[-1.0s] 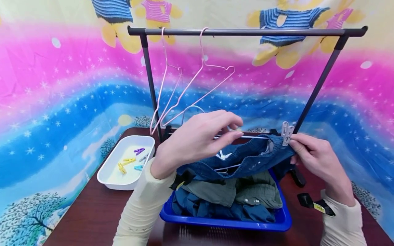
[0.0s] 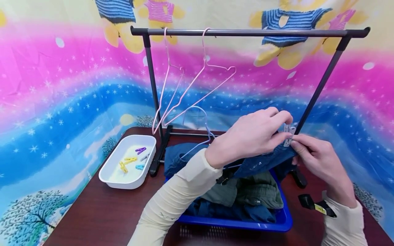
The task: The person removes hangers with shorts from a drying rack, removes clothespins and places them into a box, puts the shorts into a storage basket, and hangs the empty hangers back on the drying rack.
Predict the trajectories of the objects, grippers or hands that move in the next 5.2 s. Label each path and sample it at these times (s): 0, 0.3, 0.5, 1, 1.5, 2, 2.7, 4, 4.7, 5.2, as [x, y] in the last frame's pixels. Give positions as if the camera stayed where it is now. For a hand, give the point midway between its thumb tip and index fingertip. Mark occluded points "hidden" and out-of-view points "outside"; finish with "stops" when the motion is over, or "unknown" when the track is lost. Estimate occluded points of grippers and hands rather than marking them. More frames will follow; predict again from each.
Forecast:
grey clothespin: [289, 135] [289, 134] [288, 134] [287, 132] [290, 130] [289, 134] [287, 140] [274, 137] [247, 132] [220, 133]
light blue wire hanger: [209, 141] [209, 140] [209, 140] [210, 141] [209, 141] [209, 141] [209, 139] [207, 135] [218, 146] [220, 147]
teal shorts with white drawstring: [246, 165] [246, 165] [246, 165] [247, 166] [247, 167] [248, 167] [246, 165] [244, 169] [235, 163] [230, 161]
left hand: [292, 131] [293, 130] [293, 130] [295, 133] [294, 135] [294, 136] [295, 133] [282, 136] [252, 135] [221, 133]

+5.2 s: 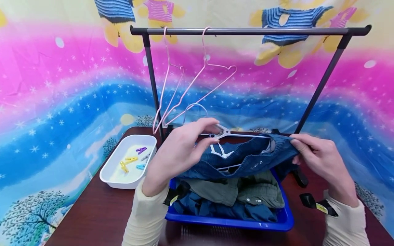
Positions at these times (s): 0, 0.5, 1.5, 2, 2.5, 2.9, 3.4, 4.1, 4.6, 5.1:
grey clothespin: [220, 133] [201, 142] [163, 149] [148, 150] [139, 155] [135, 162] [130, 168] [131, 171] [138, 170] [138, 170]
left hand: [222, 133] [198, 143] [161, 148] [149, 149] [139, 155] [135, 161] [130, 167] [132, 167] [134, 162] [138, 154]

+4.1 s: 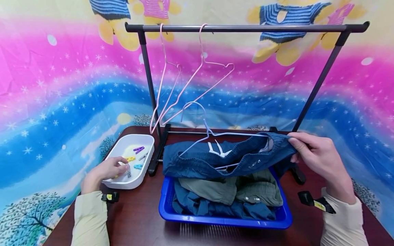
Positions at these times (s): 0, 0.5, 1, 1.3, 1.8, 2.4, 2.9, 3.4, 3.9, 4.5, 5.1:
light blue wire hanger: [218, 145] [218, 145] [218, 145] [218, 145] [218, 145] [218, 145] [218, 145] [217, 144] [215, 145] [211, 153] [212, 154]
left hand: [129, 167] [131, 162] [135, 154] [141, 152] [163, 151] [181, 155] [180, 163] [181, 155] [185, 154] [191, 156] [193, 158]
right hand: [292, 142] [292, 141] [293, 140] [293, 140] [293, 140] [293, 140] [293, 140] [290, 142] [288, 144] [278, 152] [279, 155]

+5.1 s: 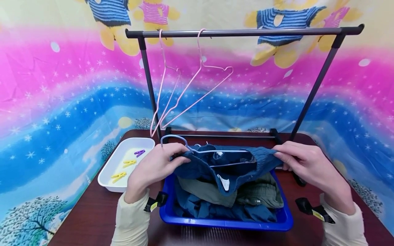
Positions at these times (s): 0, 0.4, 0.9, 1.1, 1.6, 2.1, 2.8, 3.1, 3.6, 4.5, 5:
light blue wire hanger: [211, 156] [210, 155] [211, 152] [212, 152] [210, 151] [215, 159] [216, 160] [217, 159] [217, 158] [223, 152] [234, 148]
teal shorts with white drawstring: [227, 168] [226, 167] [227, 163] [227, 161] [226, 159] [231, 174] stops
left hand: [192, 160] [189, 158] [187, 154] [184, 153] [181, 151] [188, 155] stops
right hand: [277, 156] [279, 154] [288, 147] [294, 144] [293, 152] [288, 160] [282, 160] [272, 167] [272, 164] [296, 157] [312, 153]

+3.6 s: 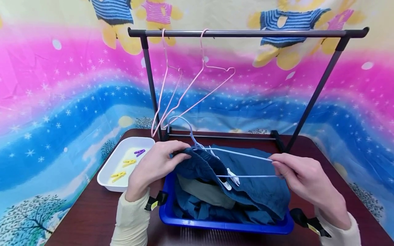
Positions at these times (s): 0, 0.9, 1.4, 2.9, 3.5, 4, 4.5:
light blue wire hanger: [220, 159] [226, 154] [236, 149] [290, 125] [287, 120] [281, 116] [278, 103]
teal shorts with white drawstring: [233, 177] [232, 177] [233, 177] [230, 178] [224, 183] stops
left hand: [193, 155] [192, 155] [192, 155] [188, 157] [171, 154] [158, 137] [147, 112]
right hand: [275, 166] [300, 159] [316, 156] [381, 143] [377, 139] [376, 131] [376, 114]

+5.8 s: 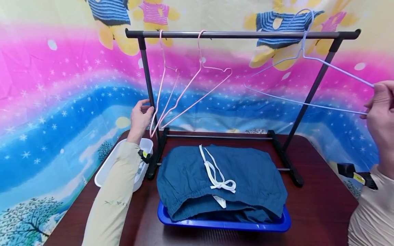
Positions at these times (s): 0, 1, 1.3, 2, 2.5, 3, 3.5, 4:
light blue wire hanger: [304, 74] [317, 86] [313, 87] [308, 87] stops
left hand: [152, 103] [153, 106] [153, 105] [149, 107] [143, 110] [146, 118] [163, 130] [174, 141]
right hand: [380, 82] [373, 97] [361, 105] [349, 117] [347, 121] [296, 130] [273, 137] [261, 146]

